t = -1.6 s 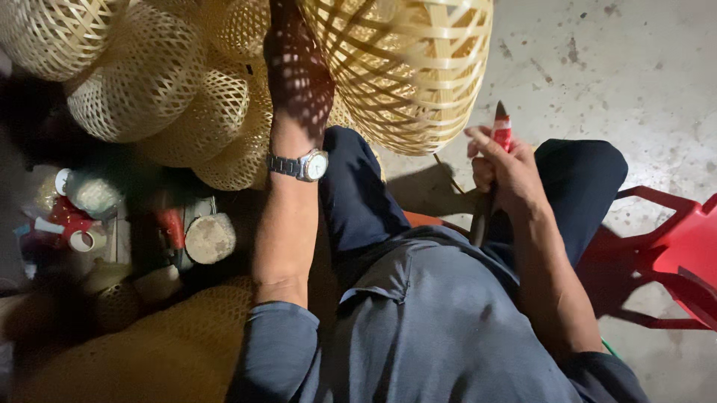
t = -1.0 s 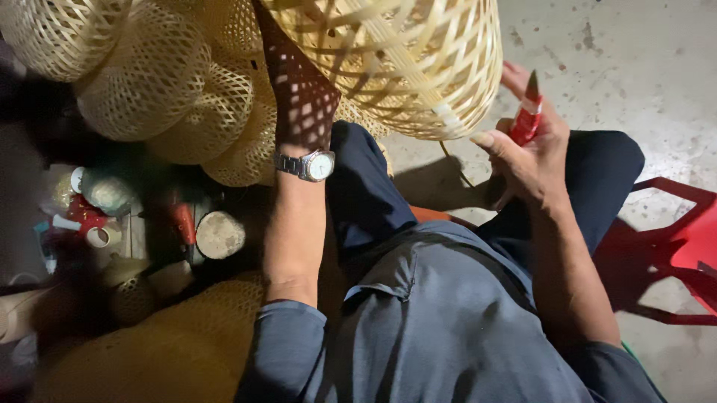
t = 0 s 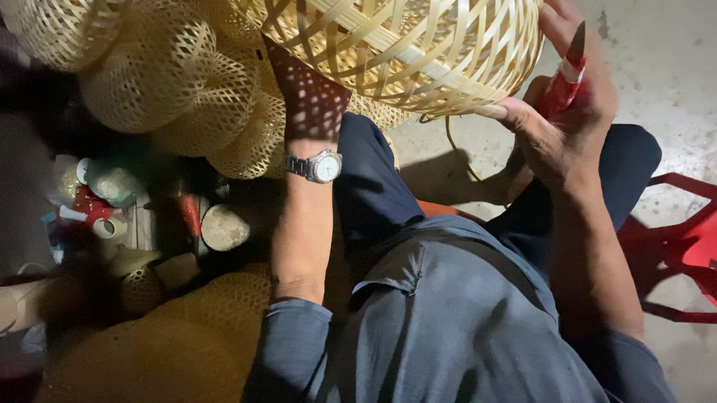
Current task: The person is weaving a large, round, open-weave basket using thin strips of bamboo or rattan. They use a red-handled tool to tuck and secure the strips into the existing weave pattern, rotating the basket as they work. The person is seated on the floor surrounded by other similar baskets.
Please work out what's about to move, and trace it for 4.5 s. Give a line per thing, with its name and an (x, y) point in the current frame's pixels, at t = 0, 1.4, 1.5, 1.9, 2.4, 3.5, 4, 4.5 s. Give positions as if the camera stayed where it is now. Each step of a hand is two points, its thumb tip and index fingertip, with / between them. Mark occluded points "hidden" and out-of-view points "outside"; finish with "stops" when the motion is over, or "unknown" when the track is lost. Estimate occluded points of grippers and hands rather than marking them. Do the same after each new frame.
large round woven bamboo basket: (392, 39) (407, 40) (404, 44) (376, 12) outside (352, 32) (357, 37) (352, 29)
knife tool with red-wrapped handle: (552, 106) (568, 92) (573, 86) (546, 95) (478, 148) (509, 108) (498, 107) (528, 111)
left hand: (330, 71)/(324, 60) (357, 41)/(333, 21) (355, 39)/(330, 19) (403, 96)/(355, 69) (369, 54)/(328, 45) (372, 96)/(324, 80) (373, 95)/(313, 41) (362, 93)/(306, 43)
right hand: (493, 105)/(541, 11) (528, 79)/(542, 27) (540, 66)/(537, 26) (523, 85)/(513, 52) (458, 128)/(460, 96) (463, 121)/(463, 73) (458, 115)/(458, 71) (501, 82)/(499, 65)

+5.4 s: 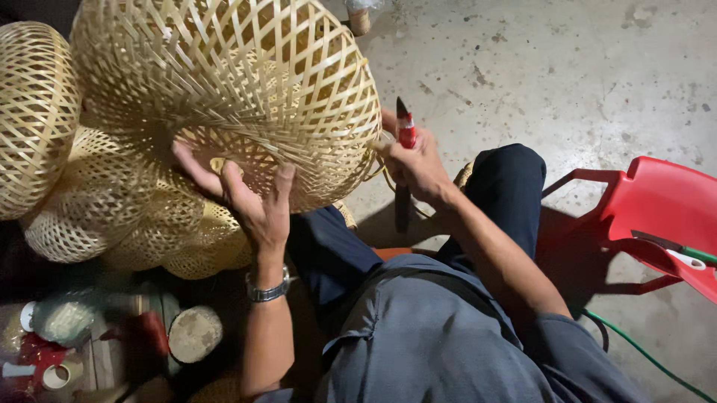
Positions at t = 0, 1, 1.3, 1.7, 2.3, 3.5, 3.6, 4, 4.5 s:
large round woven bamboo basket: (233, 90) (240, 118) (248, 121) (253, 125) (255, 127) (240, 116) (227, 98) (232, 109) (240, 116)
knife tool with red-wrapped handle: (404, 157) (394, 144) (393, 145) (420, 142) (388, 166) (386, 175) (420, 167) (408, 153) (385, 151)
left hand: (285, 168)/(246, 164) (280, 160)/(228, 152) (280, 159)/(232, 143) (268, 159)/(233, 149) (270, 158)/(233, 149) (269, 163)/(220, 147) (262, 170)/(213, 151) (250, 136)/(204, 139) (262, 120)/(212, 107)
right hand: (375, 145)/(366, 114) (370, 153)/(357, 124) (371, 159)/(357, 124) (391, 151)/(382, 118) (360, 167)/(364, 140) (363, 180)/(368, 152) (372, 163)/(385, 137) (373, 157)/(371, 131) (366, 161)/(353, 130)

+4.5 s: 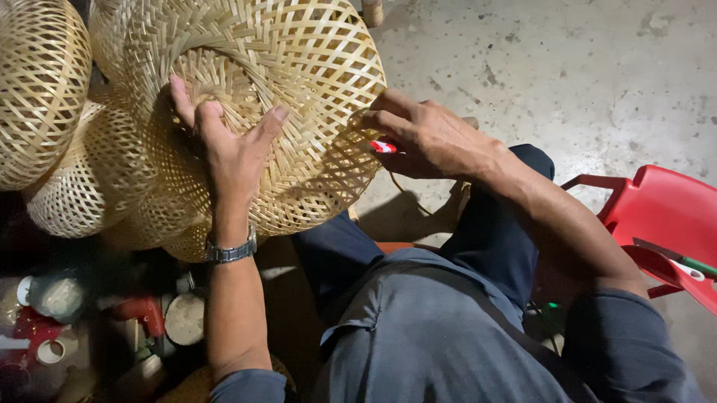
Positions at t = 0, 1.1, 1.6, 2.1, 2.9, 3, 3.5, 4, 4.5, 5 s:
large round woven bamboo basket: (255, 103) (230, 94) (262, 107) (256, 105) (249, 109) (239, 108) (226, 112) (242, 119) (235, 123) (231, 118)
knife tool with red-wrapped handle: (399, 146) (422, 134) (415, 122) (405, 161) (395, 157) (399, 156) (414, 168) (416, 169) (402, 176) (367, 164)
left hand: (276, 109)/(226, 93) (292, 140)/(228, 128) (286, 156)/(237, 130) (297, 155)/(239, 132) (305, 155)/(245, 136) (305, 153)/(240, 138) (312, 149)/(245, 137) (313, 151)/(253, 138) (324, 153)/(262, 143) (331, 144)/(279, 141)
right hand: (379, 155)/(368, 123) (390, 141)/(390, 98) (395, 142)/(372, 107) (372, 156)/(379, 130) (373, 160)/(372, 132) (377, 165)/(383, 119) (366, 178)/(355, 132) (368, 171)/(348, 148) (385, 169)/(373, 125) (356, 173)/(356, 118)

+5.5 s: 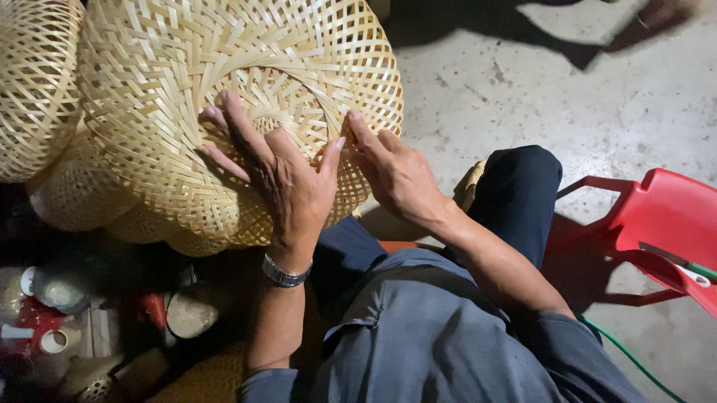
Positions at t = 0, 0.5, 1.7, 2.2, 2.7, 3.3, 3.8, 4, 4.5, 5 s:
large round woven bamboo basket: (241, 110) (247, 109) (235, 74) (243, 89) (261, 96) (267, 92) (275, 92) (279, 98) stops
knife tool with red-wrapped handle: (375, 162) (451, 155) (443, 161) (406, 157) (394, 150) (392, 157) (409, 174) (411, 173) (628, 148) (528, 155)
rectangular bamboo-framed amber box: hidden hidden hidden hidden hidden hidden hidden outside outside (553, 24)
left hand: (339, 138)/(285, 131) (332, 146)/(281, 140) (312, 168)/(263, 136) (310, 126)/(223, 111) (330, 128)/(255, 113) (336, 136)/(257, 113) (338, 142)/(275, 123) (338, 142)/(272, 119) (327, 144)/(267, 136) (326, 143)/(270, 131)
right hand: (358, 162)/(356, 111) (429, 109)/(446, 64) (439, 112)/(424, 107) (384, 151)/(387, 127) (375, 155)/(381, 130) (377, 163)/(381, 144) (376, 174)/(386, 157) (388, 176)/(396, 155) outside/(655, 59) (536, 100)/(522, 94)

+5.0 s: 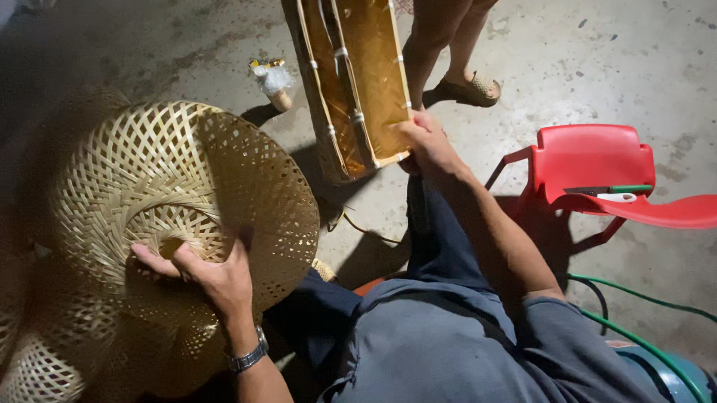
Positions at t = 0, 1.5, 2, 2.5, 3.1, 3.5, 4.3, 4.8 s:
large round woven bamboo basket: (185, 210) (188, 213) (191, 216) (184, 205) (178, 207) (171, 210) (150, 228) (162, 223)
knife tool with red-wrapped handle: (414, 168) (441, 127) (459, 96) (405, 185) (374, 236) (342, 220) (335, 194) (342, 198)
rectangular bamboo-framed amber box: (353, 84) (388, 86) (403, 76) (406, 45) hidden hidden hidden hidden
left hand: (247, 226)/(191, 238) (250, 227)/(193, 241) (254, 226)/(193, 241) (260, 230)/(192, 232) (247, 220)/(195, 235) (229, 218)/(198, 239) (245, 218)/(191, 236) (250, 222)/(199, 234)
right hand: (397, 126)/(387, 125) (421, 112)/(419, 107) (443, 89)/(448, 93) (381, 167)/(380, 168) (344, 210)/(342, 222) (322, 225)/(314, 192) (301, 229)/(270, 181) (301, 231)/(263, 214)

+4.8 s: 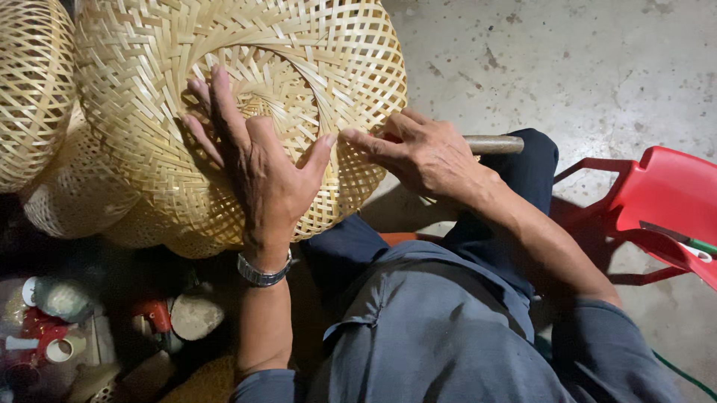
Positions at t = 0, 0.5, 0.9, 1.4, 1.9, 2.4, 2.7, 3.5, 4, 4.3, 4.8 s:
large round woven bamboo basket: (240, 101) (251, 84) (270, 88) (274, 92) (270, 94) (254, 86) (242, 80) (268, 91) (258, 82) (247, 79) (237, 74)
knife tool with red-wrapped handle: (437, 144) (425, 142) (464, 138) (424, 165) (418, 145) (439, 141) (440, 130) (449, 128) (440, 133) (421, 142) (408, 161)
left hand: (329, 134)/(274, 128) (341, 151)/(292, 133) (328, 150)/(282, 131) (312, 131)/(259, 123) (310, 130)/(251, 122) (299, 142)/(238, 124) (300, 142)/(234, 123) (293, 144)/(240, 114) (295, 152)/(232, 122) (300, 154)/(232, 121) (273, 120)/(203, 101)
right hand: (375, 164)/(346, 131) (380, 139)/(359, 115) (440, 105)/(439, 107) (386, 154)/(390, 105) (382, 140)/(392, 117) (408, 114)/(409, 91) (396, 122)/(396, 83) (397, 145)/(394, 112) (402, 133)/(401, 104) (380, 140)/(389, 114) (373, 145)/(379, 102)

